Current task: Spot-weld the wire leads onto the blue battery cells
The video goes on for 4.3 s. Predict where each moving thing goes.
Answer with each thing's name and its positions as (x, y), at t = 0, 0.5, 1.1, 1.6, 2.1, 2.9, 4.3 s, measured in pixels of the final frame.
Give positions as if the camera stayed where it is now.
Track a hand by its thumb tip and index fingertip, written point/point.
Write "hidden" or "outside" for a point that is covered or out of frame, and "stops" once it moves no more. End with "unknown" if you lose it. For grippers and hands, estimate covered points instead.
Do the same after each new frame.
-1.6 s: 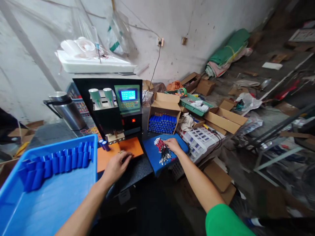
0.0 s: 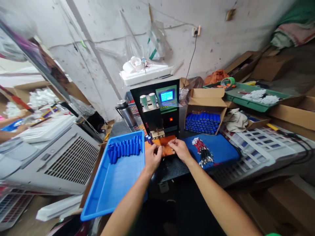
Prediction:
blue battery cell: (150, 141) (150, 141) hidden hidden (160, 144) (159, 142) (159, 140)
red and black wire lead: (166, 146) (166, 144) (166, 145) (165, 145) (166, 143) (163, 139) (162, 139)
left hand: (161, 146)/(161, 151) (154, 141)/(146, 141) (154, 139)/(148, 146) (153, 140)/(149, 146) (162, 144)/(160, 146) (162, 144)/(163, 141) (162, 144)/(163, 139)
right hand: (168, 142)/(169, 144) (166, 143)/(168, 146) (167, 143)/(168, 146) (167, 144)/(167, 146) (167, 142)/(169, 144) (164, 137)/(164, 139) (161, 137)/(161, 139)

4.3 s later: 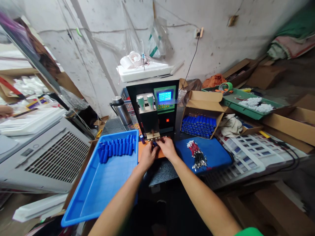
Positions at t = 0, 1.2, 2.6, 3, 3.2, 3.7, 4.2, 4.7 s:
red and black wire lead: (157, 140) (161, 141) (166, 140) (166, 139) (164, 139) (159, 141) stops
left hand: (156, 146)/(158, 141) (157, 151)/(157, 156) (155, 143)/(154, 145) (157, 144)/(155, 141) (159, 145)/(158, 145) stops
right hand: (156, 139)/(156, 141) (160, 142)/(162, 146) (167, 139)/(169, 143) (166, 139)/(168, 142) (165, 138)/(167, 140) (159, 139)/(161, 143) (156, 140)/(157, 143) (157, 140)/(158, 143)

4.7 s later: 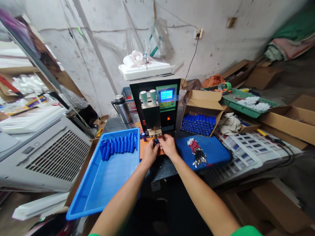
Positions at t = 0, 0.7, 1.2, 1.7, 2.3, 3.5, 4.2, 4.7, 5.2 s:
blue battery cell: (156, 142) (156, 141) (156, 142) (156, 142) (157, 143) (190, 112) hidden hidden hidden
left hand: (158, 144)/(159, 143) (158, 144)/(159, 143) (158, 144)/(159, 143) (158, 144)/(159, 142) (159, 144)/(159, 144) (195, 110)/(189, 113) (191, 115)/(191, 112) (195, 123)/(195, 114) (166, 155)/(167, 155)
right hand: (158, 137)/(159, 140) (158, 137)/(159, 140) (158, 137)/(159, 140) (158, 137)/(159, 141) (164, 145)/(164, 147) (216, 134)/(211, 135) (215, 134)/(210, 136) (214, 135)/(210, 136) (202, 134)/(200, 135)

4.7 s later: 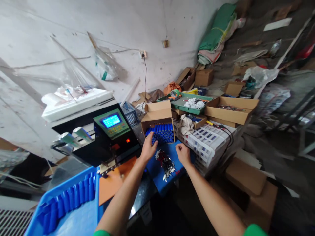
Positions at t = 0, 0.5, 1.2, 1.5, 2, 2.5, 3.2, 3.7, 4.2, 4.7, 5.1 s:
blue battery cell: (99, 182) (99, 182) (99, 182) (99, 182) (99, 182) (99, 182) (99, 182) (99, 182) (114, 179) (119, 179) (119, 180)
red and black wire lead: hidden hidden (161, 153) (162, 155) (162, 149) (152, 151) (123, 177) (125, 186) (134, 178) (124, 176) (120, 175)
left hand: (157, 141)/(154, 132) (130, 194)/(134, 190) (132, 195)/(137, 192) (133, 196)/(137, 195) (133, 196)/(137, 196) (128, 194)/(132, 187) (122, 191)/(125, 191) (115, 189)/(115, 191) (119, 179)/(120, 178) (123, 180)/(124, 176) (123, 181)/(124, 174)
right hand: (177, 145)/(176, 147) (169, 148)/(168, 149) (162, 152)/(162, 155) (162, 154)/(164, 157) (161, 149)/(164, 148) (149, 145)/(153, 145) (125, 171)/(125, 172) (126, 186)/(129, 186) (135, 178)/(137, 177) (124, 173)/(126, 174) (119, 174)/(120, 174)

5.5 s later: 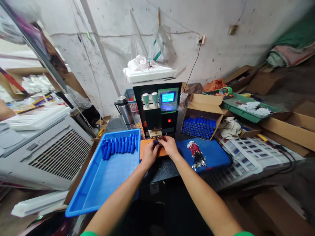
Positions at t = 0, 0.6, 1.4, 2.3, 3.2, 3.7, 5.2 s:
left hand: (159, 145)/(160, 141) (158, 144)/(160, 141) (158, 145)/(160, 141) (156, 150)/(155, 152) (159, 152)/(161, 143) (159, 145)/(158, 147) (158, 144)/(160, 139)
right hand: (158, 138)/(158, 140) (158, 138)/(158, 140) (160, 143)/(163, 146) (161, 143)/(164, 146) (165, 139)/(166, 142) (165, 139)/(166, 142) (158, 138)/(159, 141)

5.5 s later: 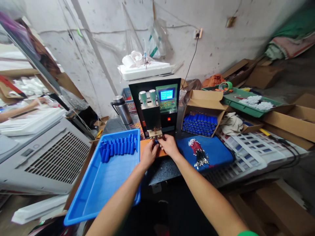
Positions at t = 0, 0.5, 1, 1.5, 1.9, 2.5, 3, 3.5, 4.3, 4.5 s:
blue battery cell: (156, 142) (157, 142) (158, 143) (180, 130) (191, 113) hidden hidden hidden hidden hidden
left hand: (159, 144)/(160, 138) (158, 144)/(160, 138) (159, 145)/(160, 143) (162, 145)/(162, 143) (161, 146)/(163, 145) stops
right hand: (157, 138)/(159, 141) (158, 138)/(159, 141) (158, 143)/(158, 145) (180, 130)/(179, 127) (191, 116)/(190, 112) (192, 122)/(191, 123) (199, 137)/(201, 141) (197, 137)/(201, 141) (201, 133)/(202, 136) (200, 134)/(201, 137)

